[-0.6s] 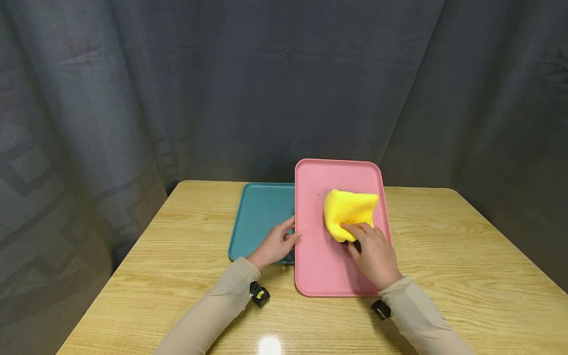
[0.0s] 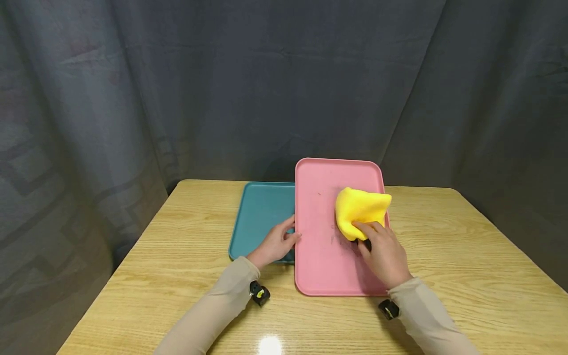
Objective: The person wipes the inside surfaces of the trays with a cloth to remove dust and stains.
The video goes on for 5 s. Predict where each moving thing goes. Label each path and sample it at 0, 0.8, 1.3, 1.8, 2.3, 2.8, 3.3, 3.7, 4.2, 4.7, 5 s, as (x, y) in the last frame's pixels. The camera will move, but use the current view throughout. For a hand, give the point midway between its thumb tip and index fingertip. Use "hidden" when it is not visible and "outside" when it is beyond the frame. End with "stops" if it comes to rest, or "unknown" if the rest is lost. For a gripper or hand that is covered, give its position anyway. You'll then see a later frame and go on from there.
yellow cleaning cloth: (360, 211) (368, 211) (370, 213) (368, 213) (359, 214) (349, 215) (338, 217) (328, 219) (320, 221) stops
right hand: (361, 235) (369, 235) (371, 236) (367, 237) (358, 239) (347, 240) (336, 243) (326, 246) (317, 248) stops

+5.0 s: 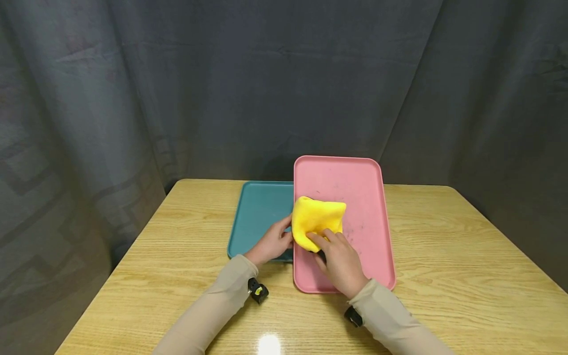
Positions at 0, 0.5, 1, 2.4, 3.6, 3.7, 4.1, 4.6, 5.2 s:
yellow cleaning cloth: (317, 221) (316, 222) (316, 222) (318, 223) (342, 223) (345, 223) (349, 224) (358, 223) (370, 222)
right hand: (313, 248) (312, 249) (310, 249) (315, 249) (341, 249) (343, 249) (349, 249) (359, 247) (370, 245)

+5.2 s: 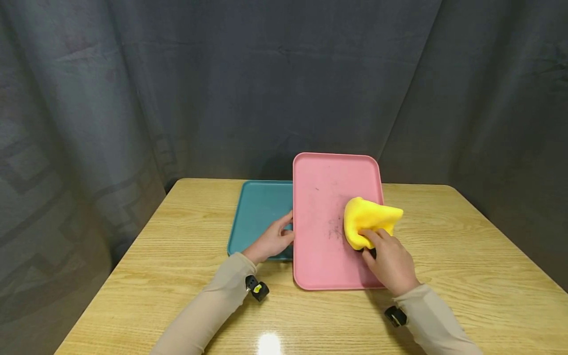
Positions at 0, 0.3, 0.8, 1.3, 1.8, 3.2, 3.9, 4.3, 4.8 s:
yellow cleaning cloth: (369, 221) (374, 221) (377, 222) (370, 224) (359, 225) (338, 232) (328, 234) (318, 235) (315, 236)
right hand: (369, 244) (371, 244) (372, 245) (367, 248) (356, 249) (335, 257) (325, 260) (318, 262) (312, 264)

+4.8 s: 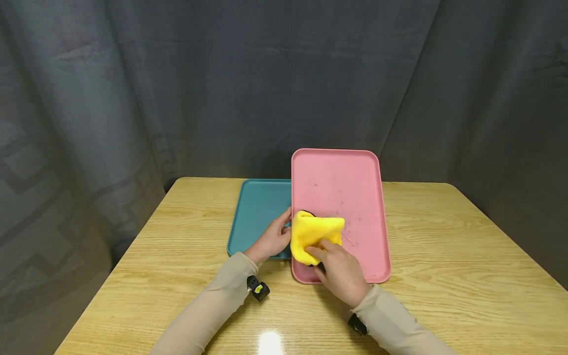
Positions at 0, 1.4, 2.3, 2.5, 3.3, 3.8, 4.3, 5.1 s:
yellow cleaning cloth: (315, 235) (327, 237) (363, 234) (366, 236) (365, 246) (346, 247) (318, 251) (312, 255)
right hand: (312, 262) (329, 263) (365, 259) (369, 260) (368, 272) (350, 273) (324, 276) (320, 281)

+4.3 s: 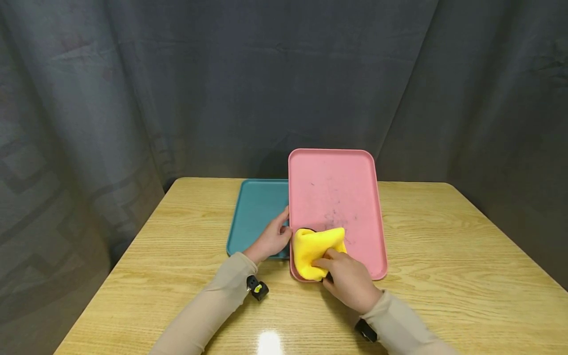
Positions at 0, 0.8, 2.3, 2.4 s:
yellow cleaning cloth: (317, 250) (311, 255) (361, 252) hidden
right hand: (322, 276) (319, 281) (370, 275) unknown

